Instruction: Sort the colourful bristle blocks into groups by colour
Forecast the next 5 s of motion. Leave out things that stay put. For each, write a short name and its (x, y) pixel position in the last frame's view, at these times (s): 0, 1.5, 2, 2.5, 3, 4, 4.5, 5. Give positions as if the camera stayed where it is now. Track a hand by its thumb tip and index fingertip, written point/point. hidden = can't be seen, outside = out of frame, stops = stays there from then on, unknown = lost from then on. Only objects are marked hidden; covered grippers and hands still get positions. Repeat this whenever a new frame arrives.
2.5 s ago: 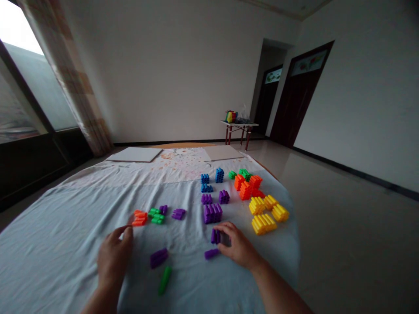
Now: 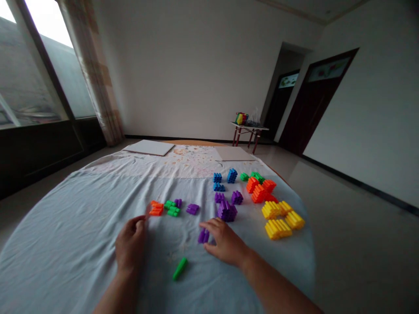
purple bristle block: (204, 235) (224, 206) stops
purple bristle block: (192, 209) (190, 210) (192, 217) (192, 222) (200, 232) (205, 229) (240, 190) (238, 194)
right hand: (207, 243)/(199, 225) (193, 223)/(187, 211) (189, 225)/(189, 214) (195, 227)/(189, 220) (200, 243)/(198, 225) (212, 242)/(203, 215) (244, 195)/(237, 183) (243, 196)/(236, 184)

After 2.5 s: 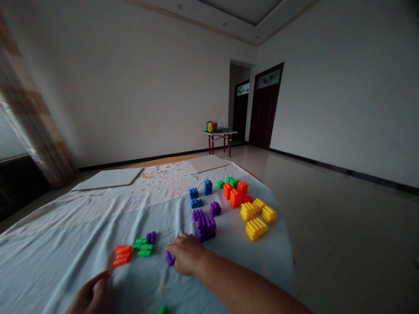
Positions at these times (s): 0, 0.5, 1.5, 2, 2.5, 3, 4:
purple bristle block: (170, 257) (181, 266) (182, 262) (216, 202) (216, 206) stops
right hand: (175, 262)/(166, 255) (183, 280)/(177, 258) (192, 275)/(178, 246) (221, 205)/(212, 196) (221, 207)/(213, 197) (193, 273)/(179, 263) (161, 311)/(157, 298)

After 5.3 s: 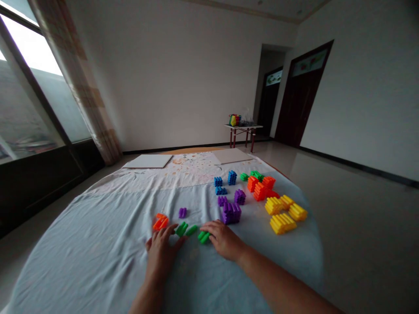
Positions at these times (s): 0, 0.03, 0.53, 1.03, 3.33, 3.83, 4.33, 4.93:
narrow purple block: hidden hidden (209, 240) (208, 230) stops
green bristle block: (204, 236) (204, 236) (216, 238) (216, 238) (258, 165) (253, 170) (254, 174) (254, 174)
left hand: (183, 236)/(178, 226) (183, 236)/(178, 226) (160, 234)/(161, 231) (161, 231)/(161, 228) unknown
right hand: (211, 237)/(199, 232) (212, 237)/(199, 232) (206, 243)/(203, 236) (211, 238)/(208, 232) (260, 170)/(253, 165) (249, 169)/(249, 170) (250, 158)/(244, 157) (175, 212)/(167, 210)

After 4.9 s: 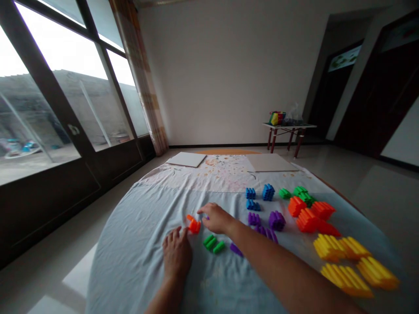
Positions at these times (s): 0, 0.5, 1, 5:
orange bristle block: (194, 227) (193, 223) (210, 234) (306, 185)
right hand: (204, 219)/(197, 214) (192, 226)/(189, 224) (210, 231)/(207, 229) (310, 192)/(299, 181)

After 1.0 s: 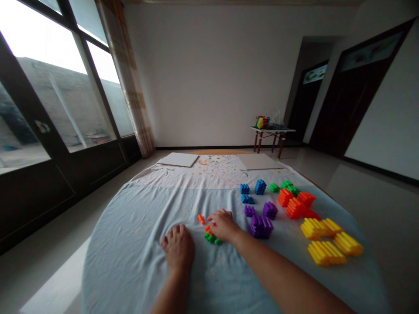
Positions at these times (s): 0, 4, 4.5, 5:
orange bristle block: (210, 228) (292, 179) (285, 185) (285, 189)
right hand: (210, 225)/(207, 224) (296, 184)/(286, 176) (289, 191)/(280, 182) (290, 192)/(280, 184)

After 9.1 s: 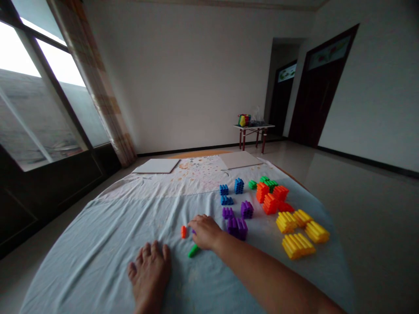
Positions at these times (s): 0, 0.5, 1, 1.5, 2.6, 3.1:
small purple bristle block: (194, 231) (200, 244) (208, 265) (228, 211) stops
narrow purple block: (212, 246) (212, 246) (212, 246) (212, 246) hidden (216, 272)
right hand: (195, 235)/(189, 230) (202, 250)/(193, 239) (209, 270)/(196, 265) (231, 231)/(219, 215) (209, 251)/(205, 251) (212, 287)/(206, 266)

